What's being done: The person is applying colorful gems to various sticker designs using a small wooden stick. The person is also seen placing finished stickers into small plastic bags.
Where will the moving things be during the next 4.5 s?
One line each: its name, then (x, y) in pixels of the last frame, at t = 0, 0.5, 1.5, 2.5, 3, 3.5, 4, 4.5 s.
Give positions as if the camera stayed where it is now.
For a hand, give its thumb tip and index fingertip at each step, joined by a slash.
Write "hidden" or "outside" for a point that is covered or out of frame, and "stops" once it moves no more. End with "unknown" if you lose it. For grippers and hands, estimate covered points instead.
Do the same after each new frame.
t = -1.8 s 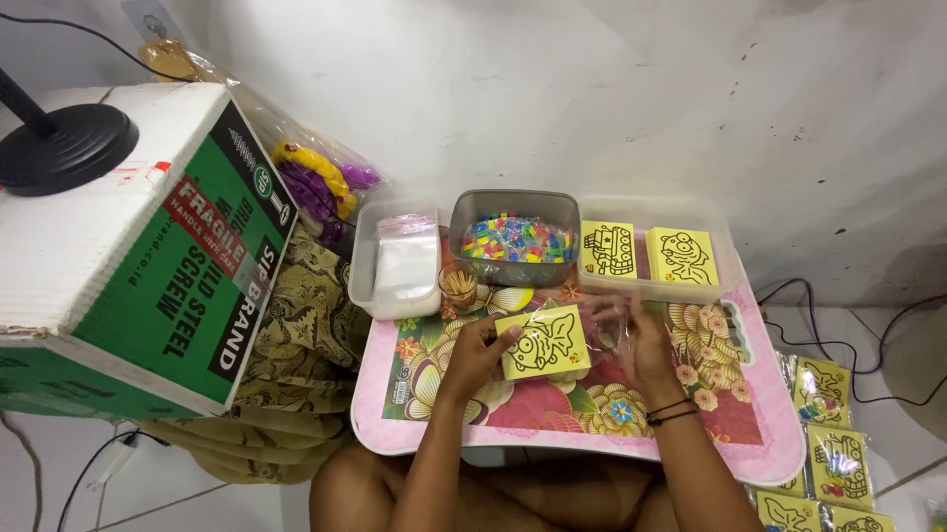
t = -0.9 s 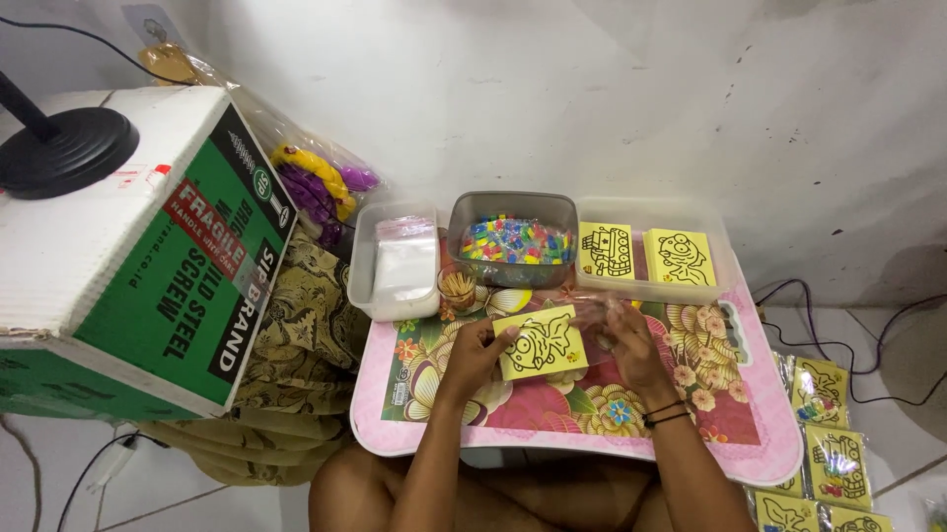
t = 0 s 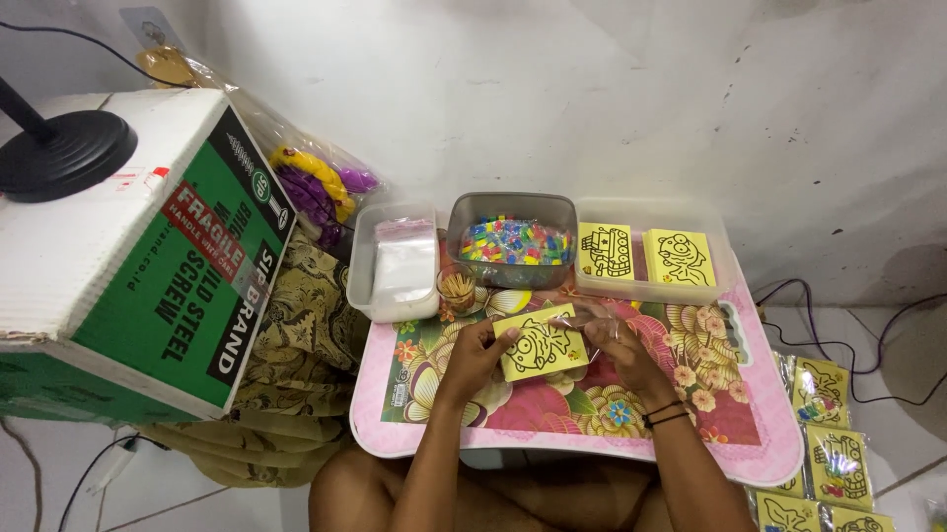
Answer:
small packet of colorful gems: hidden hidden hidden hidden (524, 236) (635, 274) (582, 345) (553, 349)
right hand: (587, 327)/(562, 334) (591, 319)/(564, 305) (650, 291)/(638, 307) (537, 244)/(529, 247) (532, 247)/(528, 245) (654, 281)/(647, 270) (597, 347)/(596, 338) (567, 352)/(572, 312)

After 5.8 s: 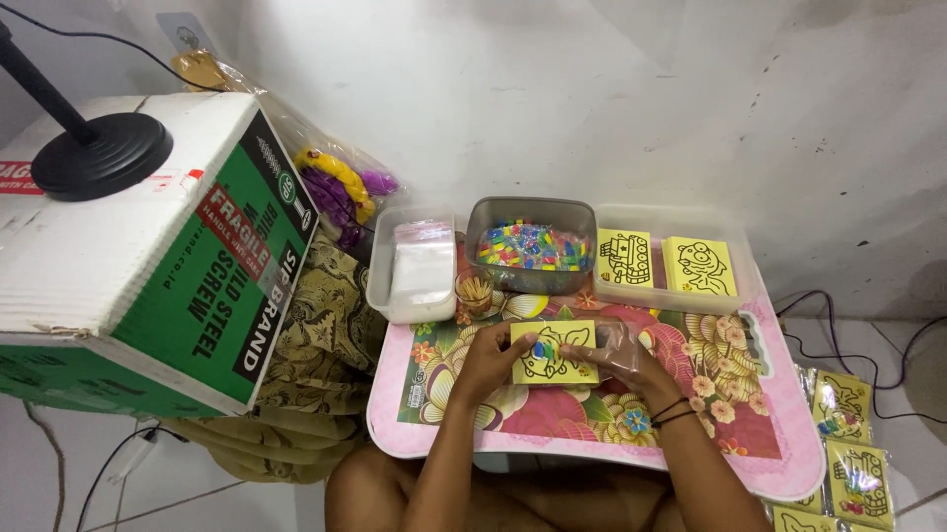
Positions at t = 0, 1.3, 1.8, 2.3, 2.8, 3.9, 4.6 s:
yellow fish sticker card in clear bag: (555, 352) (553, 343) (568, 337) (563, 371) (555, 364) (554, 366) (561, 359)
small packet of colorful gems: (542, 350) (533, 350) (554, 358) (573, 388) (564, 384) (563, 384) (570, 377)
left hand: (531, 335)/(536, 344) (533, 332)/(534, 340) (534, 335)/(539, 343) (528, 335)/(517, 307) (528, 335)/(526, 314) stops
right hand: (566, 351)/(573, 347) (611, 325)/(612, 315) (601, 330)/(619, 277) (594, 335)/(606, 286) (585, 335)/(579, 314) (580, 340)/(588, 302) (584, 340)/(597, 292)

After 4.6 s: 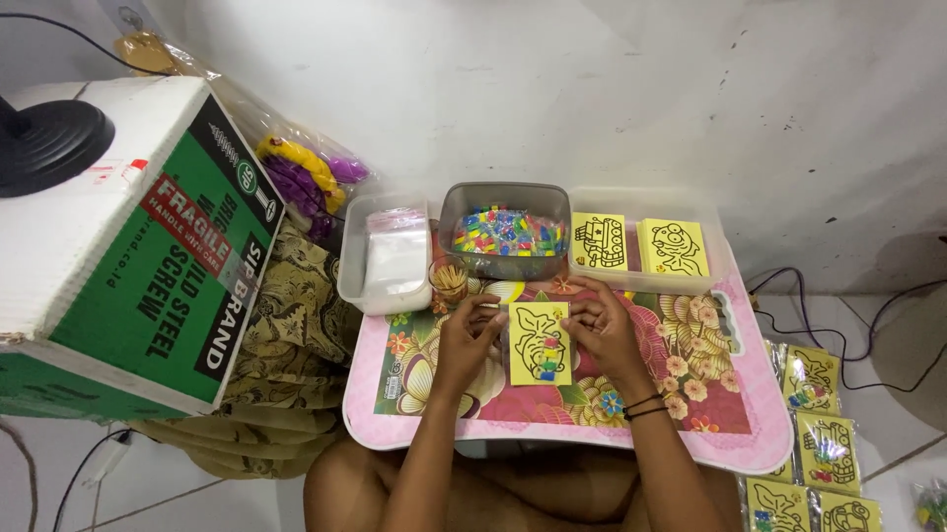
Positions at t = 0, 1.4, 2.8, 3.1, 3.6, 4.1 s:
yellow fish sticker card in clear bag: (540, 343) (555, 333) (913, 430) (884, 421) (796, 367) (749, 353)
small packet of colorful gems: (549, 361) (564, 349) (926, 449) (900, 444) hidden hidden
left hand: (503, 317)/(500, 299) (514, 331)/(515, 311) (500, 323)/(503, 314) (503, 321)/(503, 315) (488, 325)/(488, 319) (467, 326)/(464, 321)
right hand: (563, 324)/(575, 275) (572, 323)/(567, 304) (937, 428)/(939, 400) (907, 421)/(912, 391) (816, 365)/(816, 342) (753, 354)/(766, 335)

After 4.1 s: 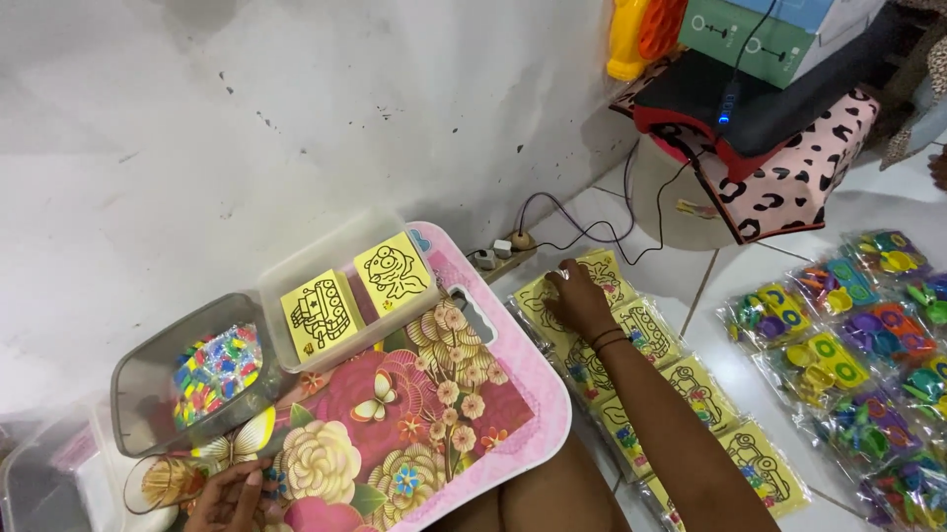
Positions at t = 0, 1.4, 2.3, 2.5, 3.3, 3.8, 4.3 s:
small clear plastic bag: hidden hidden hidden hidden (110, 474) (89, 479) (121, 467)
left hand: (252, 478)/(254, 470) (195, 512)/(199, 499) outside/(4, 492) (126, 489)/(111, 451) (131, 502)/(150, 464) (80, 484)/(84, 460) (137, 477)/(146, 448)
right hand: (547, 302)/(548, 277) (263, 468)/(264, 471) (306, 391)/(330, 409) (301, 390)/(327, 405) (306, 389)/(329, 404) (306, 388)/(329, 402) (286, 396)/(323, 408)

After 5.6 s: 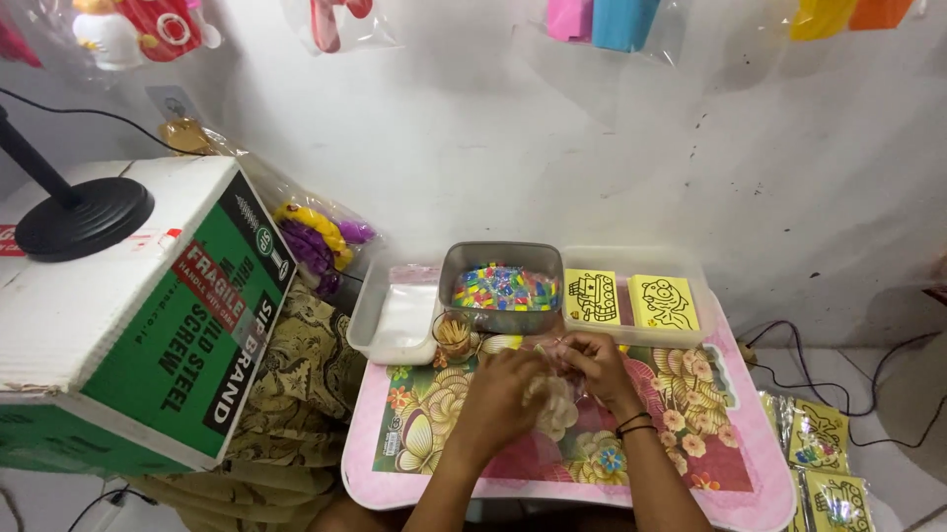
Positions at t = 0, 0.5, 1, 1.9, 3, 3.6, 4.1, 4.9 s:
yellow tank sticker card: (592, 297) (592, 297) (592, 297) (592, 297) (592, 297) (592, 297) (594, 293) (647, 303)
left hand: (541, 397)/(548, 372) (541, 358)/(535, 340) (545, 364)/(540, 365) (534, 368)/(536, 347) (538, 367)/(534, 348) (539, 366)/(531, 343) (536, 361)/(531, 339) (539, 370)/(531, 345)
right hand: (560, 352)/(557, 358) (572, 336)/(569, 338) (581, 327)/(568, 328) (588, 330)/(582, 331) (595, 320)/(595, 350) (637, 285)/(637, 295) (607, 307)/(627, 308) (631, 321)/(703, 281)

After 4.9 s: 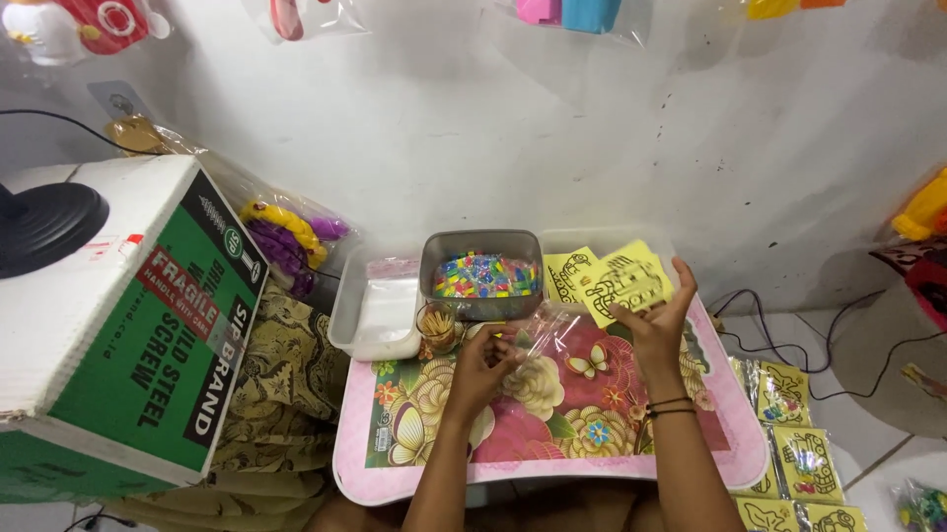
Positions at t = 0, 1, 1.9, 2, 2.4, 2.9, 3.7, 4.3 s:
small clear plastic bag: (539, 350) (551, 363) (535, 397) (535, 397) (530, 406) (531, 349) (545, 357) (548, 353)
yellow tank sticker card: (626, 285) (621, 315) (601, 333) (596, 337) (573, 358) (568, 343) (544, 357) (538, 353)
left hand: (525, 357)/(516, 334) (540, 375)/(535, 353) (531, 357)/(530, 352) (529, 356)/(530, 353) (527, 360)/(533, 356) (522, 351)/(513, 323) (529, 357)/(509, 314) (520, 350)/(514, 329)
right hand: (612, 303)/(677, 260) (624, 322)/(668, 304) (631, 323)/(640, 310) (622, 324)/(630, 309) (579, 341)/(591, 321) (596, 330)/(606, 312) (577, 348)/(580, 342) (584, 342)/(584, 338)

